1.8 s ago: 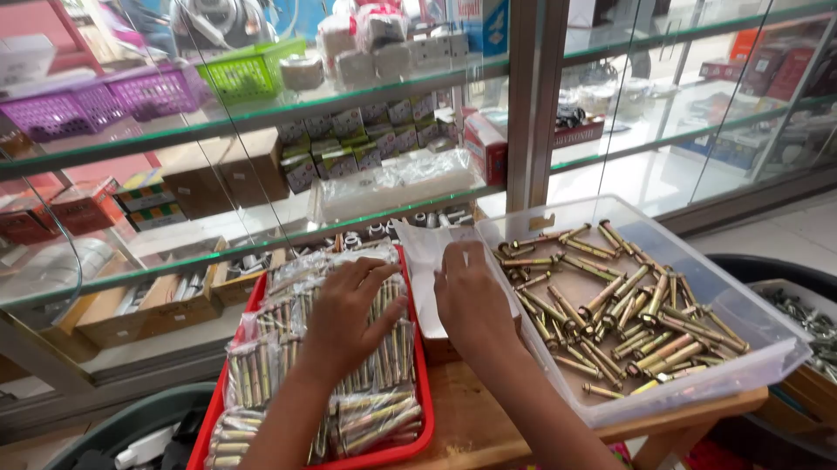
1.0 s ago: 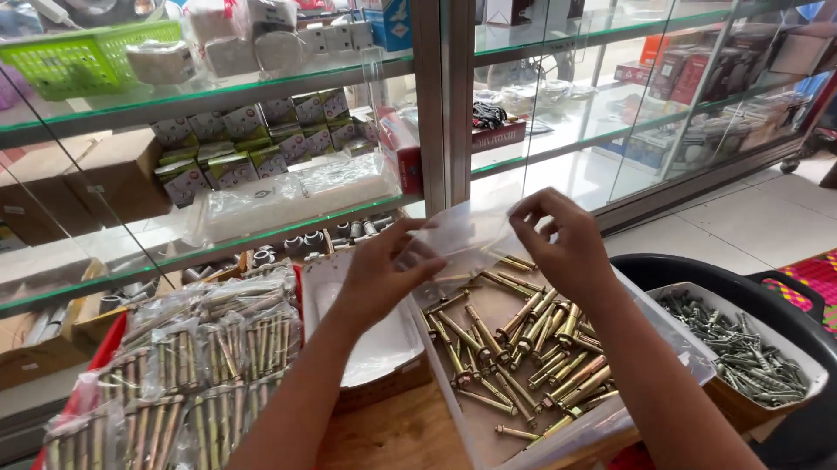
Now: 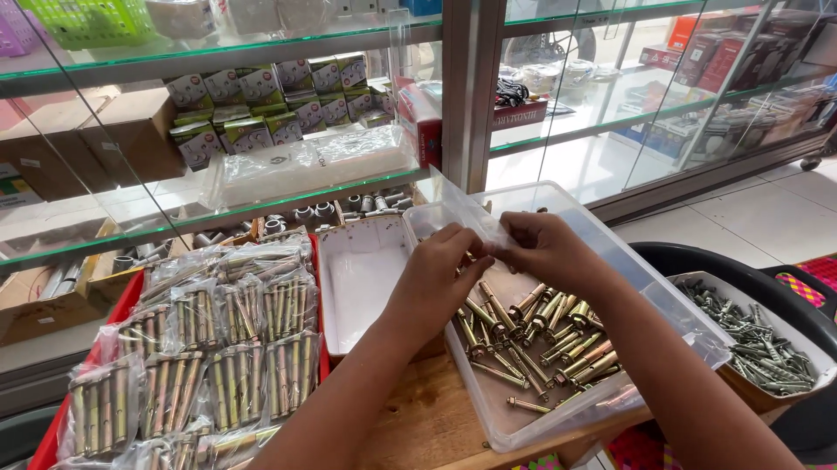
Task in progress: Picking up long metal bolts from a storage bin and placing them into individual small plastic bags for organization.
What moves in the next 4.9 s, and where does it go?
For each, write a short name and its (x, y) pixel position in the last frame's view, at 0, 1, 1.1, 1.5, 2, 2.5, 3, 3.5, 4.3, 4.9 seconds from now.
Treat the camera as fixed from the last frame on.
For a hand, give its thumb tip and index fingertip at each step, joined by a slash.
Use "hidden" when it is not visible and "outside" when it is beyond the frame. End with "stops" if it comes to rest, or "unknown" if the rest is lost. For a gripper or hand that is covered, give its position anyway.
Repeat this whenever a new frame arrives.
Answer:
small clear plastic bag: (468, 215) (481, 239) (486, 240) (452, 222) (469, 234) (474, 239) (470, 236) (472, 231) (473, 242) (469, 236)
long brass-coloured bolt: hidden hidden hidden hidden hidden hidden hidden (500, 225) (482, 233) (471, 243)
left hand: (491, 258)/(478, 257) (469, 244)/(471, 242) (471, 245)/(469, 244) (473, 254)/(460, 262) (452, 245)/(451, 244) (453, 253)/(451, 224) (449, 244)/(446, 226) (451, 244)/(449, 224) (474, 242)/(480, 237) (444, 209)/(457, 202)
right hand: (492, 248)/(503, 255) (480, 246)/(495, 237) (496, 236)/(508, 235) (478, 253)/(489, 255) (497, 327)/(488, 300) (506, 320)/(495, 293) (502, 359)/(485, 328) (502, 247)/(490, 238) (483, 239)/(482, 235) (480, 259)/(477, 252)

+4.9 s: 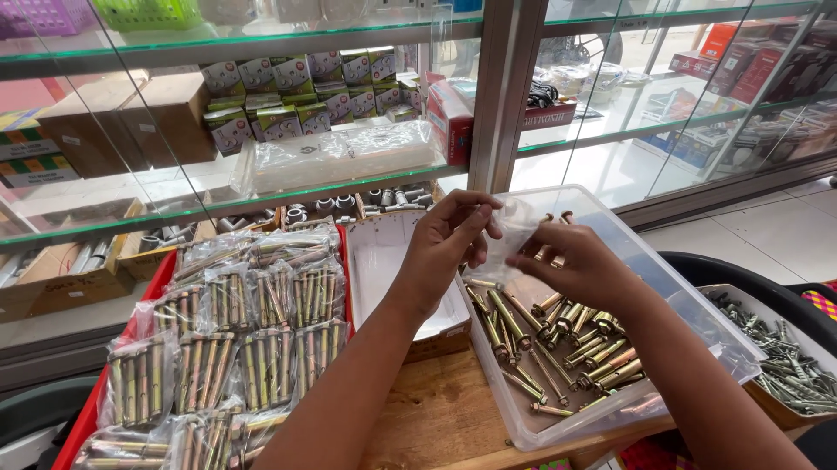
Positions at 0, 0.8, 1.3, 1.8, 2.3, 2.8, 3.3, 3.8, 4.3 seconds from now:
small clear plastic bag: (507, 238) (491, 190) (493, 187) (496, 196) (529, 230) (500, 239) (529, 238) (521, 189) (502, 185)
long brass-coloured bolt: (507, 244) (491, 257) (492, 257) (493, 260) hidden hidden hidden hidden hidden
long brass-coloured bolt: hidden hidden hidden (530, 286) (592, 190) (551, 249) (511, 272) hidden hidden
left hand: (486, 209)/(498, 203) (477, 216)/(484, 212) (482, 216)/(477, 204) (478, 220)/(479, 196) (500, 255)/(510, 234) (518, 245)/(512, 229) (525, 293)/(513, 249) (498, 233)/(495, 231) (499, 239)/(493, 230)
right hand: (515, 261)/(512, 254) (513, 302)/(527, 312) (529, 327)/(504, 317) (523, 302)/(516, 290) (609, 186)/(629, 180) (521, 237)/(505, 238) (547, 216)/(546, 214) (619, 198)/(621, 181) (537, 376)/(524, 334)

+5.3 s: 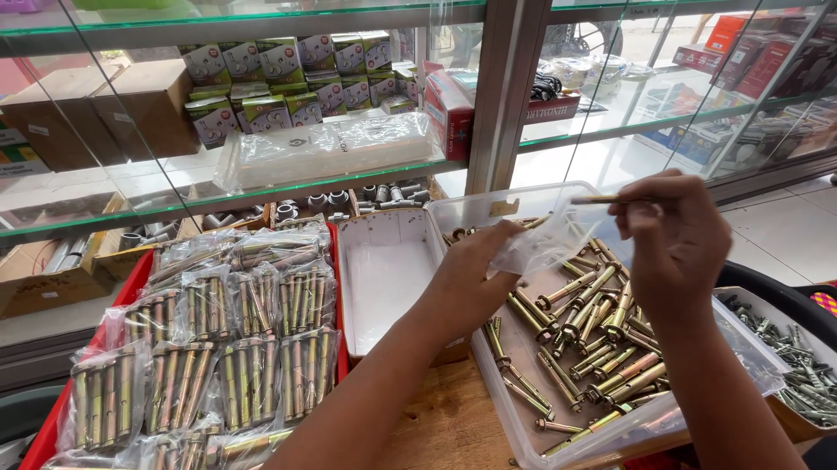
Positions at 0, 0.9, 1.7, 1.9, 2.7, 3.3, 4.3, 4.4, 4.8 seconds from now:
small clear plastic bag: (547, 242) (524, 257) (522, 218) (548, 184) (552, 221) (553, 223) (524, 226) (526, 227) (519, 219)
long brass-coloured bolt: (602, 200) (573, 256) hidden hidden hidden hidden hidden hidden hidden
left hand: (513, 273)/(525, 236) (529, 264)/(527, 238) (544, 257)/(498, 201) (519, 235)/(508, 230) (515, 271)/(527, 221) (523, 271)/(512, 260) (492, 227)/(507, 237) (492, 223)/(507, 233) (482, 220)/(496, 226)
right hand: (638, 202)/(627, 200) (541, 249)/(530, 234) (527, 259)/(532, 253) (539, 249)/(534, 239) (527, 256)/(521, 247) (533, 257)/(531, 244) (562, 296)/(547, 296) (570, 308)/(545, 297) (556, 284)/(548, 275)

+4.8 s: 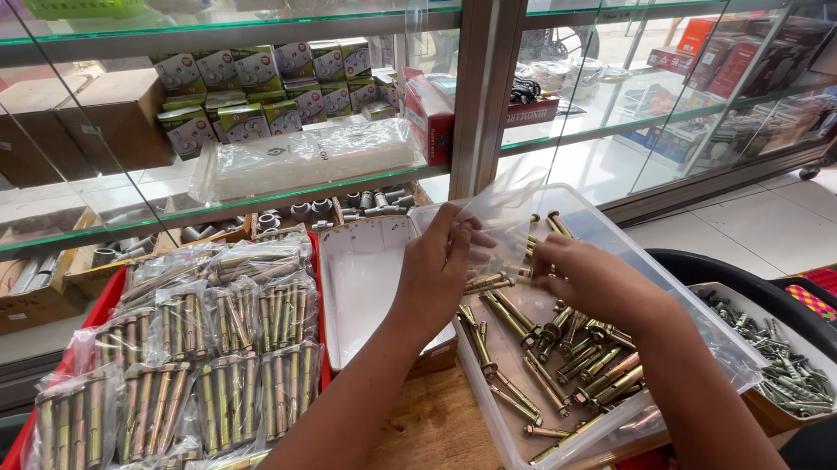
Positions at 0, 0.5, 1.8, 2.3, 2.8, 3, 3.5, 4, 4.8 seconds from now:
small clear plastic bag: (501, 225) (516, 246) (523, 242) (527, 234) (539, 262) (545, 254) (559, 235) (567, 227) (560, 242)
long brass-coloured bolt: (539, 273) (597, 197) hidden hidden hidden hidden hidden hidden hidden
left hand: (464, 226)/(479, 232) (487, 246)/(485, 246) (505, 282)/(499, 263) (503, 285)/(500, 212) (499, 290)/(508, 200) (498, 286)/(508, 205) (515, 284)/(506, 228) (505, 272)/(499, 229) (498, 251)/(491, 252)
right hand: (541, 287)/(533, 278) (611, 195)/(656, 191) (579, 228)/(598, 183) (509, 263)/(509, 252) (501, 264)/(498, 241) (516, 263)/(499, 225) (518, 239)/(524, 228) (519, 234)/(527, 231) (531, 230)/(529, 232)

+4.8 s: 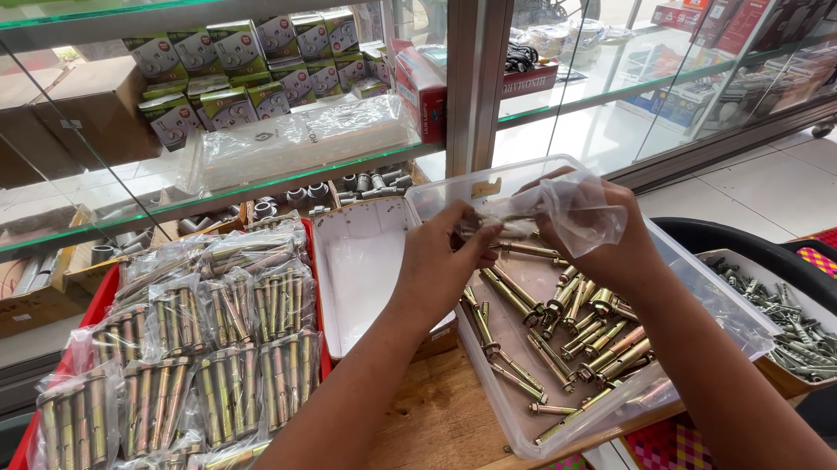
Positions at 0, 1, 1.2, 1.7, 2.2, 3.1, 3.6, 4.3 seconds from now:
small clear plastic bag: (560, 215) (556, 223) (525, 185) (527, 211) (490, 211) (504, 227) (511, 226) (500, 248)
long brass-coloured bolt: hidden hidden hidden hidden hidden hidden (549, 214) (565, 225)
left hand: (495, 228)/(487, 230) (507, 236)/(501, 233) (503, 245)/(485, 243) (516, 255)/(500, 252) (504, 245)/(502, 251) (496, 227)/(459, 262) (487, 230)/(491, 225) (505, 235)/(498, 239)
right hand: (528, 205)/(526, 207) (525, 222)/(524, 187) (526, 216)/(524, 202) (522, 227)/(516, 209) (542, 270)/(562, 283) (555, 291)/(577, 298) (561, 212)/(560, 196) (515, 210)/(515, 202)

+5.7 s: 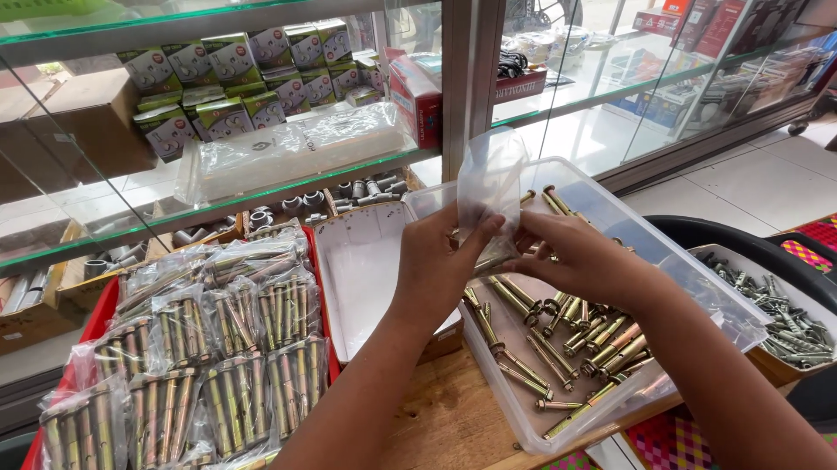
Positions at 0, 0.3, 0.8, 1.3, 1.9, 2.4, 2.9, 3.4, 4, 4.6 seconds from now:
small clear plastic bag: (492, 198) (520, 184) (507, 169) (479, 154) (441, 145) (506, 199) (531, 231) (515, 237) (505, 239) (527, 232)
long brass-coloured bolt: hidden hidden hidden hidden hidden (583, 157) (584, 193) (557, 225) (548, 241) hidden
left hand: (503, 215)/(492, 228) (526, 245)/(502, 225) (503, 229)/(494, 216) (489, 227)/(483, 216) (476, 221)/(467, 209) (502, 232)/(495, 236) (508, 257)/(490, 273) (519, 245)/(506, 249) (503, 243)/(499, 237) (502, 250)/(487, 256)
right hand: (512, 265)/(510, 243) (534, 222)/(533, 209) (522, 243)/(525, 199) (495, 333)/(493, 301) (513, 281)/(520, 269) (576, 183)/(587, 131) (558, 202)/(593, 184) (521, 226)/(526, 223) (522, 236)/(521, 237) (591, 186)/(558, 168)

